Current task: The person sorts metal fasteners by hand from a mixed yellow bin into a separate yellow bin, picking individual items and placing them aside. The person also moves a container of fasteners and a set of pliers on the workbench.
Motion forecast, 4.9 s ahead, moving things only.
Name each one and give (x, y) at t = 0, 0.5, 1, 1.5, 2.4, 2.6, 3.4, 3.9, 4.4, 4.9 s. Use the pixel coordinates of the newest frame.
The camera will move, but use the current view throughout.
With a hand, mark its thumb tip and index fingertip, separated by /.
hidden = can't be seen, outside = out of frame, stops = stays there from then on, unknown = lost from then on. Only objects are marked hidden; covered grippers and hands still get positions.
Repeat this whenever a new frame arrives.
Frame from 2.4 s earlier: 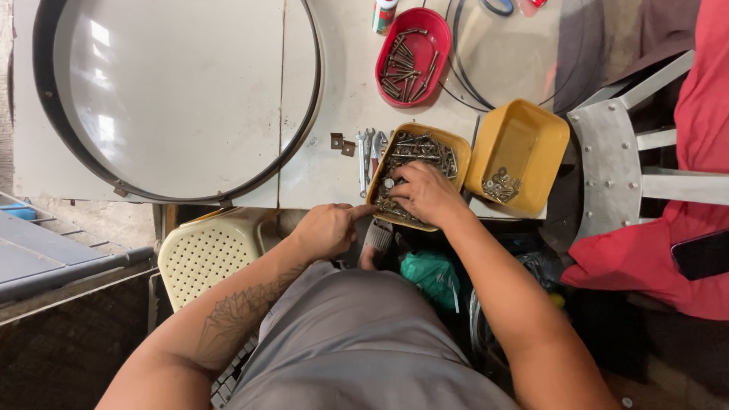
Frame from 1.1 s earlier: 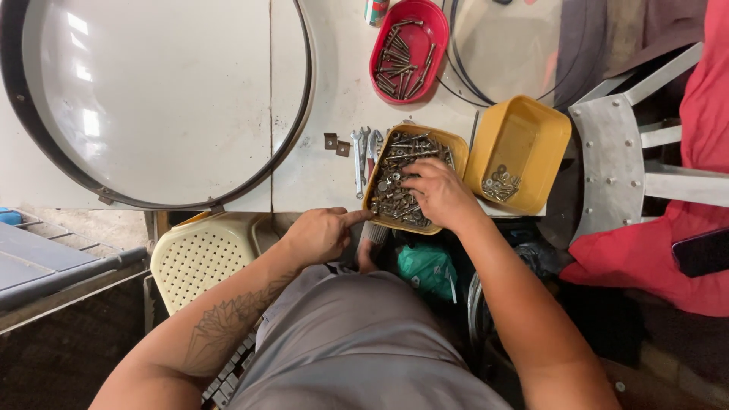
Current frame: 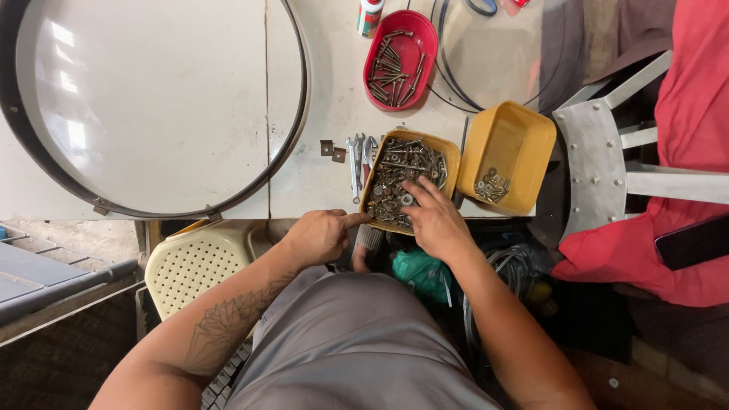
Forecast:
right hand: (409, 217)/(403, 213) (402, 227)/(396, 221) (372, 230)/(374, 212) (393, 231)/(396, 215) (392, 239)/(388, 220) (391, 236)/(388, 217) (366, 241)/(371, 216) (381, 228)/(385, 209) (385, 214)/(387, 185) (384, 201)/(381, 187)

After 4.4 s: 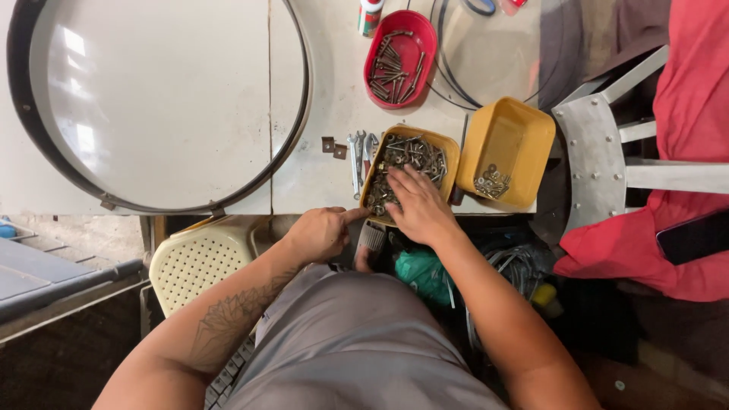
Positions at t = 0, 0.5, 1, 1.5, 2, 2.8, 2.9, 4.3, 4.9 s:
long metal bolt: hidden hidden hidden hidden hidden hidden hidden (435, 135) (508, 138)
left hand: (343, 237)/(365, 210) (344, 236)/(365, 210) (343, 237)/(364, 211) (344, 234)/(365, 210) (343, 234)/(365, 210) (345, 234)/(364, 209) (344, 234)/(364, 208) (352, 221)/(364, 207) (354, 221)/(366, 207)
right hand: (385, 207)/(387, 180) (384, 195)/(381, 182) (390, 208)/(385, 185) (390, 214)/(388, 200) (395, 210)/(386, 190) (390, 171)/(397, 157) (390, 173)/(396, 161) (439, 137)/(428, 145) (508, 145)/(510, 139)

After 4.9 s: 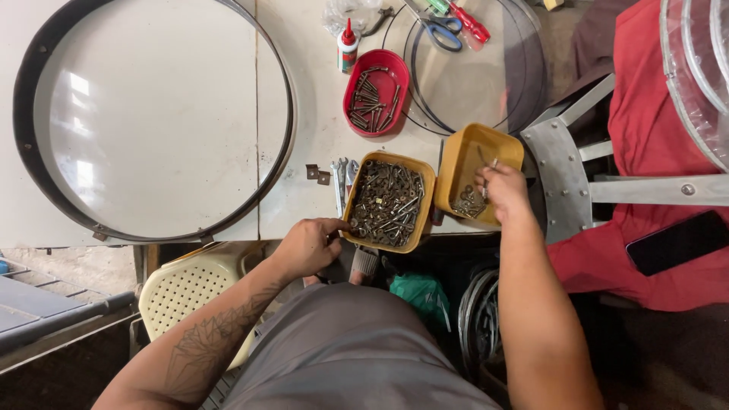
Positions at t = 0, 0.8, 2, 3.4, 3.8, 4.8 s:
long silver bolt: hidden hidden hidden hidden (395, 175) (475, 162)
left hand: (336, 242)/(348, 229) (329, 243)/(338, 230) (327, 245)/(335, 233) (321, 248)/(329, 236) (321, 248)/(327, 236) (334, 231)/(344, 219)
right hand: (483, 167)/(486, 162) (411, 169)/(412, 166) (418, 168)/(413, 171) (398, 181)/(399, 188) (391, 170)/(392, 188) (480, 164)/(482, 164)

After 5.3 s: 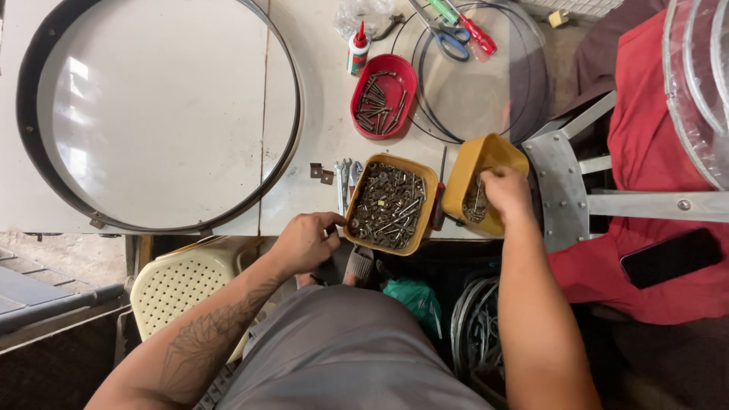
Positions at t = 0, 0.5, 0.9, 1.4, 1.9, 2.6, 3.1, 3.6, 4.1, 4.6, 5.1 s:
thin silver bolt: hidden hidden (423, 175) (482, 178) (485, 173) hidden hidden hidden hidden hidden hidden
bunch of long metal bolts: hidden hidden hidden hidden hidden hidden hidden (417, 202) (401, 216) (460, 216) (494, 212)
left hand: (334, 239)/(343, 228) (334, 242)/(342, 230) (330, 241)/(337, 229) (336, 239)/(345, 228) (339, 230)/(350, 225) (409, 210)/(401, 209) (397, 190)/(387, 192) (384, 208)/(374, 212) (370, 210)/(362, 213) (409, 243)/(403, 231) (410, 217)/(398, 210)
right hand: (481, 173)/(492, 171) (410, 185)/(412, 179) (427, 171)/(435, 162) (480, 176)/(488, 166) (479, 177)/(487, 171) (420, 183)/(425, 174) (405, 223)/(406, 219) (410, 227)/(411, 218) (396, 227)/(403, 227) (467, 213)/(459, 214) (495, 211)/(486, 194)

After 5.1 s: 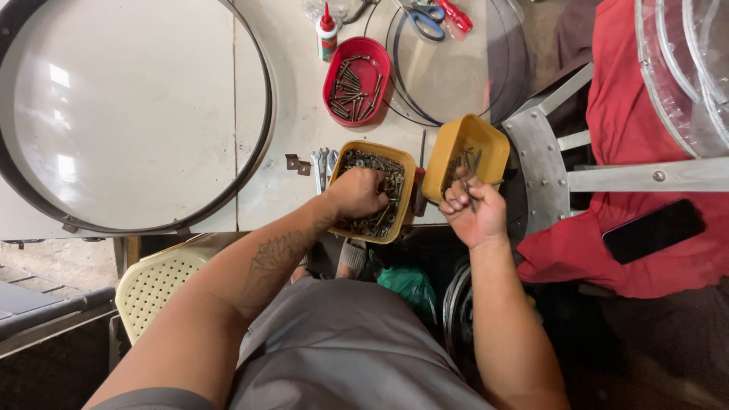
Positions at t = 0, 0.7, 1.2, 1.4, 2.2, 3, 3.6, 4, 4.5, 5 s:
bunch of long metal bolts: (468, 191) (467, 183) (458, 181) (456, 185) (456, 177) stops
left hand: (387, 202)/(375, 195) (396, 189)/(385, 191) (371, 203)/(369, 206) (364, 202)/(359, 204) (379, 219)/(368, 213) (368, 187)/(363, 190) (358, 201)/(349, 200) (349, 202)/(348, 207) (338, 176)/(334, 183) (348, 205)/(347, 214)
right hand: (471, 190)/(461, 174) (474, 157)/(462, 167) (463, 154)/(467, 159) (459, 160)/(469, 159) (450, 171)/(461, 165) (381, 216)/(386, 210) (377, 232)/(381, 223) (380, 230)/(383, 221) (387, 198)/(380, 195) (374, 199)/(376, 194)

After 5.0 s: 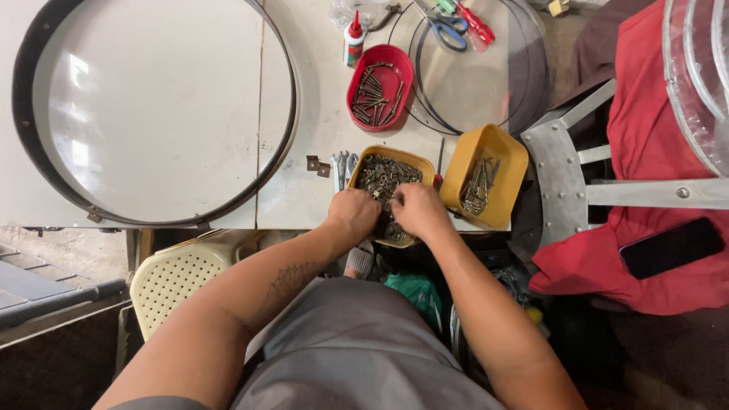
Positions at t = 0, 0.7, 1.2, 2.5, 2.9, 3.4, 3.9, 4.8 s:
small handful of metal bolts: hidden hidden (397, 192) (402, 199) (481, 197) (472, 195) (474, 195) (480, 194)
left hand: (367, 207)/(364, 215) (360, 210)/(355, 213) (368, 218)/(357, 214) (395, 207)/(384, 209) (395, 218)/(390, 219) (402, 227)/(396, 228) (418, 195)/(412, 194) (407, 199)/(385, 201)
right hand: (393, 202)/(395, 197) (394, 205)/(397, 205) (392, 200)/(391, 193) (404, 180)/(394, 183) (483, 165)/(480, 169) (462, 168)/(469, 166) (444, 189)/(448, 176) (408, 214)/(409, 201)

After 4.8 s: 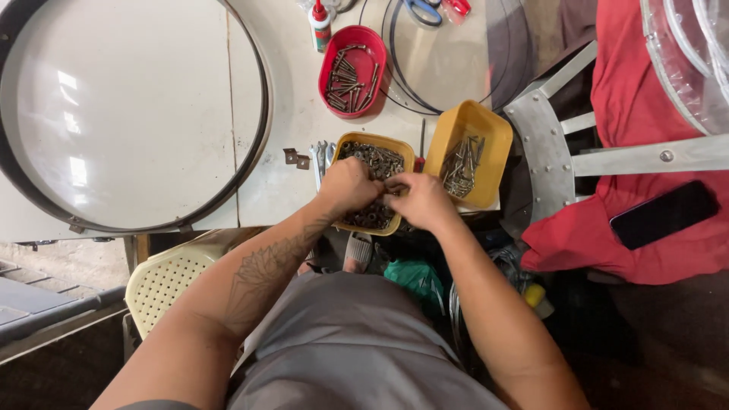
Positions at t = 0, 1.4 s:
left hand: (385, 185)/(364, 189) (387, 214)/(376, 213)
right hand: (386, 201)/(386, 187) (405, 190)/(398, 182)

